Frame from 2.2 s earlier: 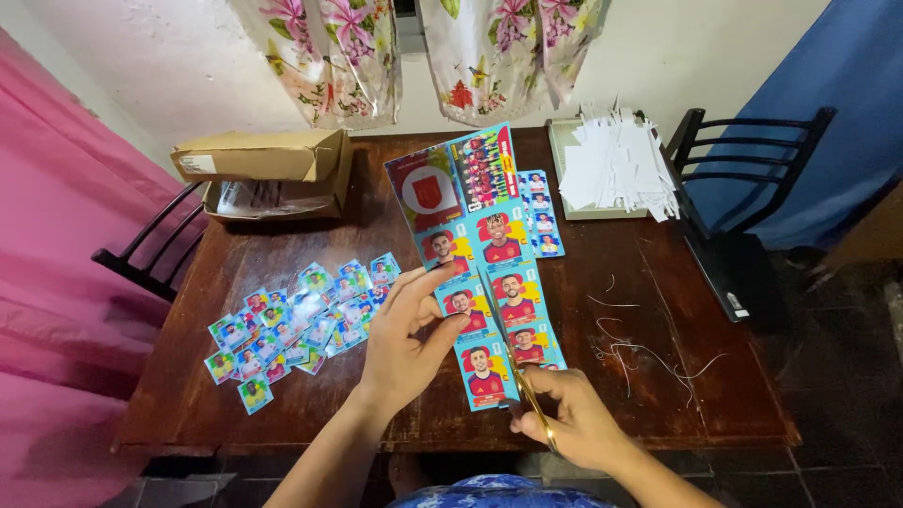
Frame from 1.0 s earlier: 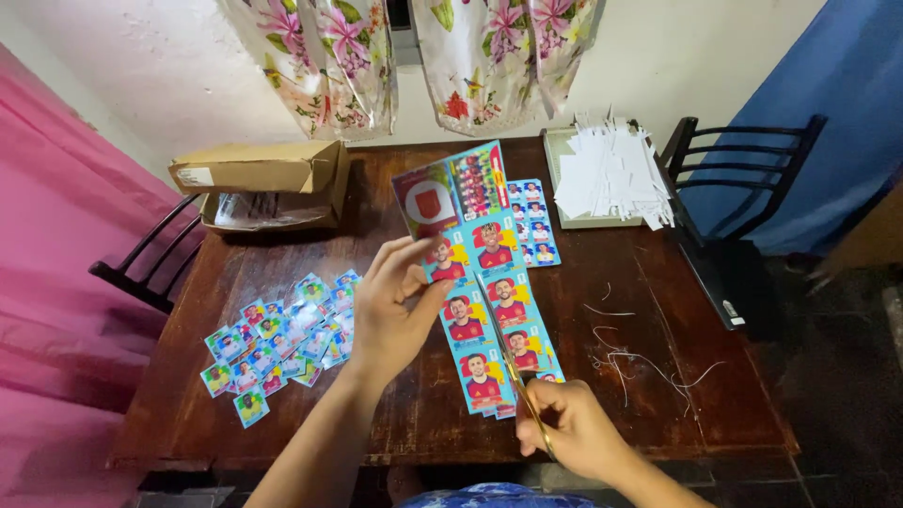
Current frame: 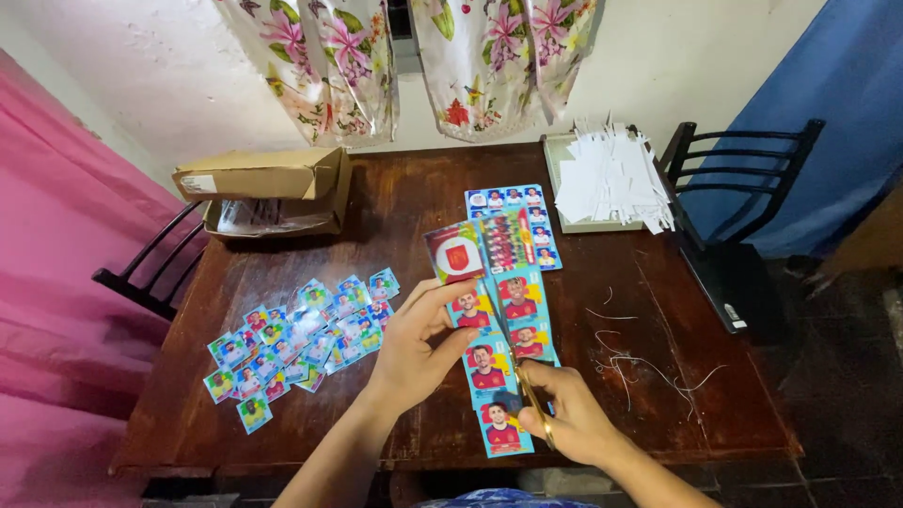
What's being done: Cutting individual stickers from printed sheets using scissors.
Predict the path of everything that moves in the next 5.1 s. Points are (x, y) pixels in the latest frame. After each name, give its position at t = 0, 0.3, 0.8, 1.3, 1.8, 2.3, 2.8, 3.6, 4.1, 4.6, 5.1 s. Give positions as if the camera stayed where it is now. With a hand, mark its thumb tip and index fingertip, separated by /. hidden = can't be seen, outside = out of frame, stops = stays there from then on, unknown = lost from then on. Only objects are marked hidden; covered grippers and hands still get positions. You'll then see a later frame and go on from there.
gold-handled scissors: (516, 364) (522, 361) (525, 360) (523, 357) (513, 369) (511, 366) (500, 374) (626, 322) (598, 297) (493, 323) (396, 429)
sticker strip with crest and red players: (477, 339) (485, 343) (488, 342) (487, 339) (482, 359) (482, 372) (475, 366) (476, 371) (451, 424) (342, 385) (294, 405)
sticker strip with team photo and red players: (519, 303) (530, 303) (533, 301) (530, 299) (520, 309) (522, 327) (494, 347) stops
left hand: (472, 331)/(469, 286) (481, 338)/(483, 286) (483, 338)/(486, 285) (484, 337)/(484, 284) (458, 313)/(452, 275) (463, 329)/(463, 292) (473, 375)/(467, 344) (461, 375)/(470, 364) (423, 411)/(433, 405) (379, 374)/(383, 361) (324, 387)/(326, 368)
right hand: (514, 415)/(511, 394) (511, 415)/(510, 395) (514, 417)/(532, 412) (513, 412)/(531, 411) (504, 423)/(517, 411) (497, 399)/(510, 397) (482, 373)/(497, 390) (596, 374)/(599, 371) (567, 361)/(570, 360) (471, 375)/(474, 377) (401, 489)/(418, 477)

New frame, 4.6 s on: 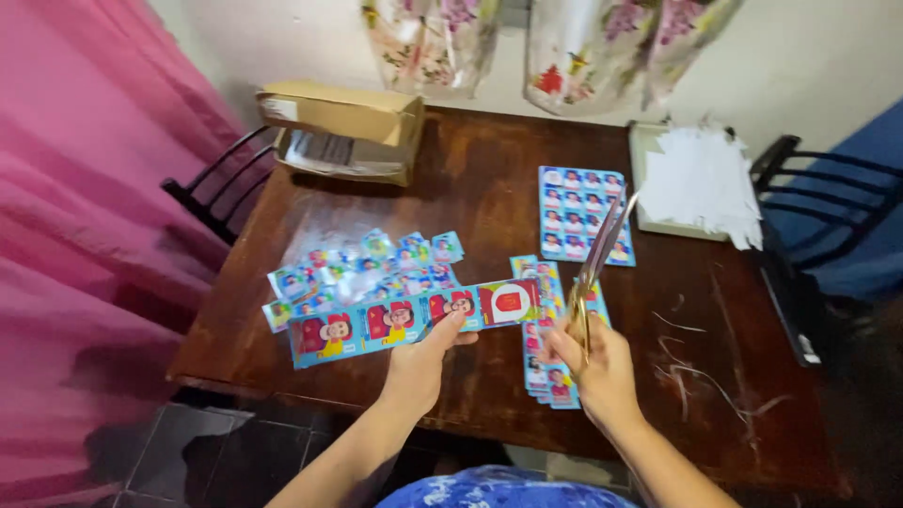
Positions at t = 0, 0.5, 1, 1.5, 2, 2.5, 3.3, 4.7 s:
gold-handled scissors: (583, 289) (455, 374) (500, 320) (507, 341) (423, 354) (367, 349) (375, 333) (357, 317)
sticker strip with crest and red players: (416, 320) (365, 329) (347, 348) (283, 358) (314, 346) (275, 363) (291, 336) (283, 322)
left hand: (455, 317)/(459, 305) (398, 318)/(399, 301) (375, 336)/(374, 318) (318, 332)/(316, 318) (346, 319)/(340, 298) (303, 333)/(297, 319) (321, 314)/(320, 300) (312, 299)/(309, 288)
right hand: (549, 336)/(551, 339) (458, 430)/(468, 424) (481, 369)/(483, 371) (504, 385)/(512, 392) (444, 403)/(454, 396) (390, 386)/(406, 392) (393, 367)/(405, 377) (377, 353)/(392, 362)

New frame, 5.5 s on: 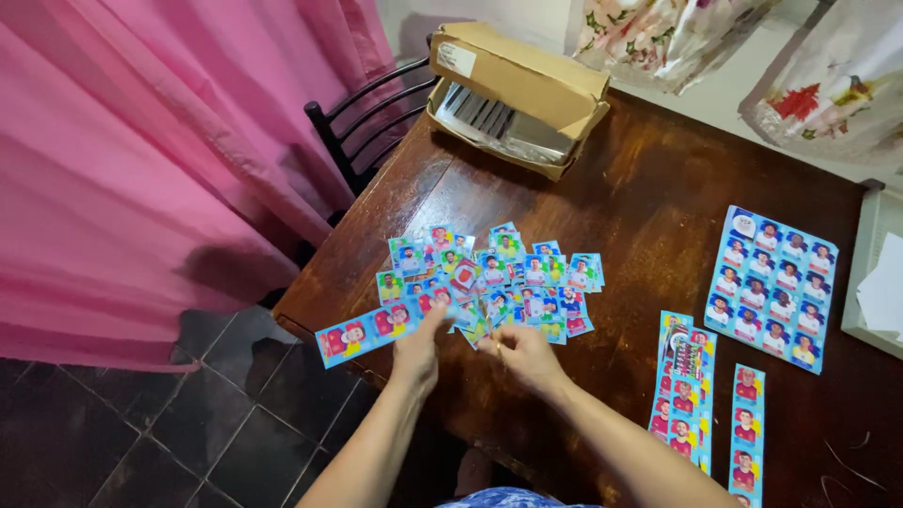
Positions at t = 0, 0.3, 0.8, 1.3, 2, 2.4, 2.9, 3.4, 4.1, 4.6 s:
gold-handled scissors: (490, 327) (543, 300) (586, 422) (557, 402) (531, 380) (516, 352) (504, 337) (501, 340) (533, 287) (556, 368)
sticker strip with crest and red players: (387, 325) (440, 352) (493, 334) (499, 339) (478, 335) (462, 306) (440, 302) (416, 319) (483, 327) (456, 306)
left hand: (439, 306)/(439, 295) (495, 352)/(499, 333) (493, 338)/(493, 314) (506, 339)/(503, 312) (483, 333)/(485, 308) (473, 309)/(471, 290) (467, 298)/(466, 288) (448, 311)/(446, 306) (474, 328)/(474, 308) (442, 316)/(442, 306)
right hand: (481, 343)/(492, 353) (526, 345)/(527, 349) (585, 492)/(582, 476) (555, 471)/(568, 472) (535, 444)/(547, 449) (519, 401)/(530, 414) (504, 373)/(515, 387) (492, 364)/(505, 363) (524, 337)/(532, 345) (554, 425)/(569, 428)

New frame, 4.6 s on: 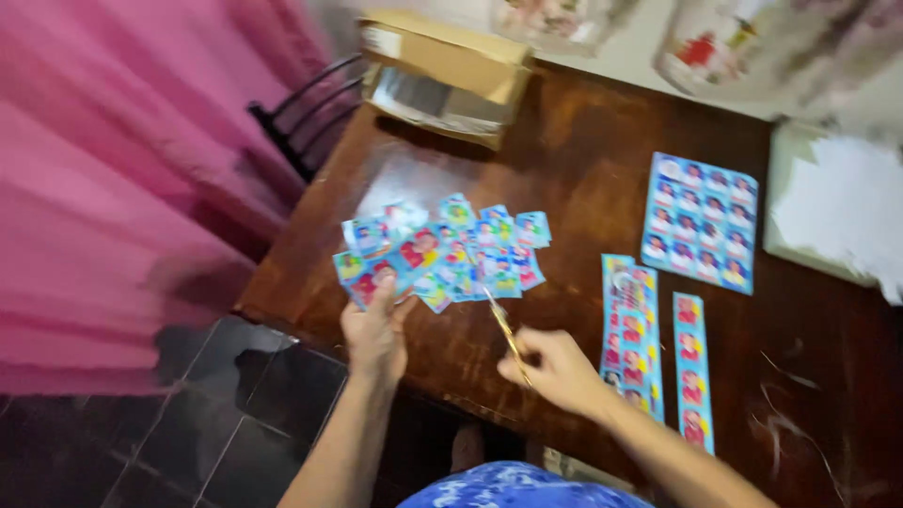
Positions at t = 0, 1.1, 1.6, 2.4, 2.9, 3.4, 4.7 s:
gold-handled scissors: (501, 316) (484, 328) (484, 327) (481, 304) (522, 326) (525, 358) (473, 358)
sticker strip with crest and red players: (397, 267) (450, 273) (448, 273) (438, 281) (417, 279) (367, 243) (367, 243)
left hand: (387, 281)/(387, 272) (436, 278)/(441, 269) (438, 276)/(444, 264) (425, 282)/(428, 272) (406, 279)/(402, 272) (551, 317)/(559, 309) outside
right hand: (503, 368)/(518, 369) (495, 377)/(504, 385) (495, 375)/(505, 384) (488, 331)/(504, 342) (525, 354)/(544, 360) (521, 377)/(532, 366) (499, 385)/(507, 384)

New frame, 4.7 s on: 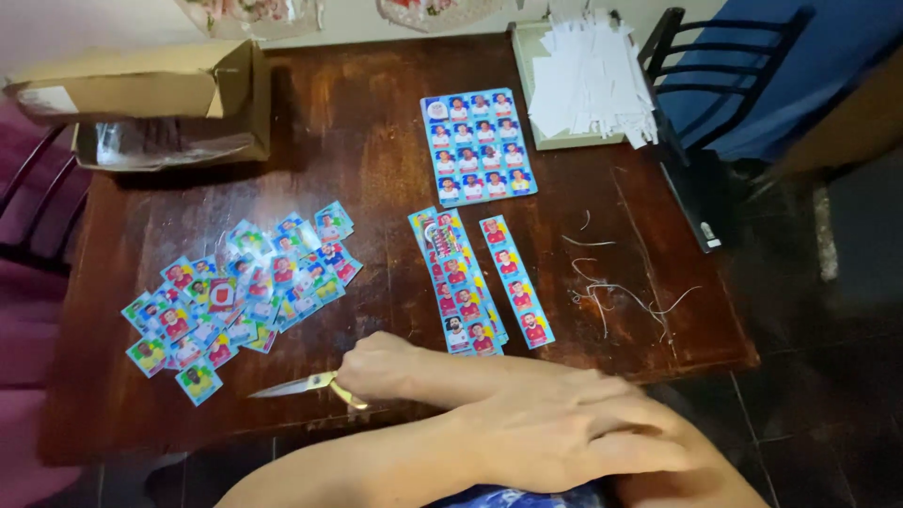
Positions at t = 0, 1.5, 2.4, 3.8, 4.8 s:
gold-handled scissors: (319, 381) (547, 315) (497, 252) (382, 311) (285, 357)
sticker strip with team photo and red players: (460, 282) (453, 276) (386, 294) (192, 369) (197, 365)
left hand: (618, 461)/(668, 461) (484, 346)/(482, 313) (331, 326)/(315, 325) (225, 347)/(218, 330) (209, 343)/(205, 322)
right hand: (357, 390)/(366, 384) (545, 346)/(556, 363) (485, 275)/(481, 282) (388, 367)/(395, 366) (308, 417)/(335, 404)

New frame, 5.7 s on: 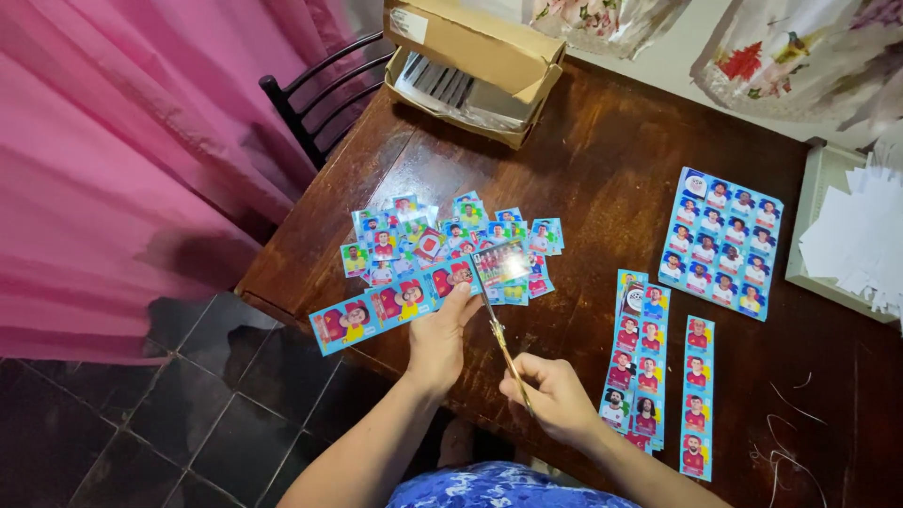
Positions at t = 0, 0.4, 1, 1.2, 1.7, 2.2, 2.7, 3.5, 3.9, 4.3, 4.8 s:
gold-handled scissors: (498, 332) (484, 313) (567, 279) (589, 289) (536, 363) (525, 348) (521, 342) (515, 301) (521, 320) (500, 337) (509, 333)
sticker strip with team photo and red players: (423, 292) (417, 283) (458, 318) (467, 307) (480, 292) (478, 292) (476, 290) (476, 264) (439, 261) (472, 264) (485, 274)
left hand: (461, 288)/(461, 273) (453, 278)/(455, 275) (495, 333)/(500, 327) (484, 315)/(484, 303) (493, 299)/(487, 280) (492, 300)/(489, 281) (488, 295)/(484, 280) (431, 286)/(432, 287) (420, 280)/(420, 278) (433, 286)/(438, 274) (447, 294)/(454, 277)
right hand: (503, 384)/(512, 393) (484, 344)/(496, 359) (538, 324)/(540, 325) (570, 329)/(568, 339) (539, 431)/(542, 424) (525, 405)/(532, 405) (523, 394)/(530, 404) (515, 338)/(522, 350) (520, 354)/(529, 367) (511, 396)/(520, 390) (510, 388)/(522, 390)

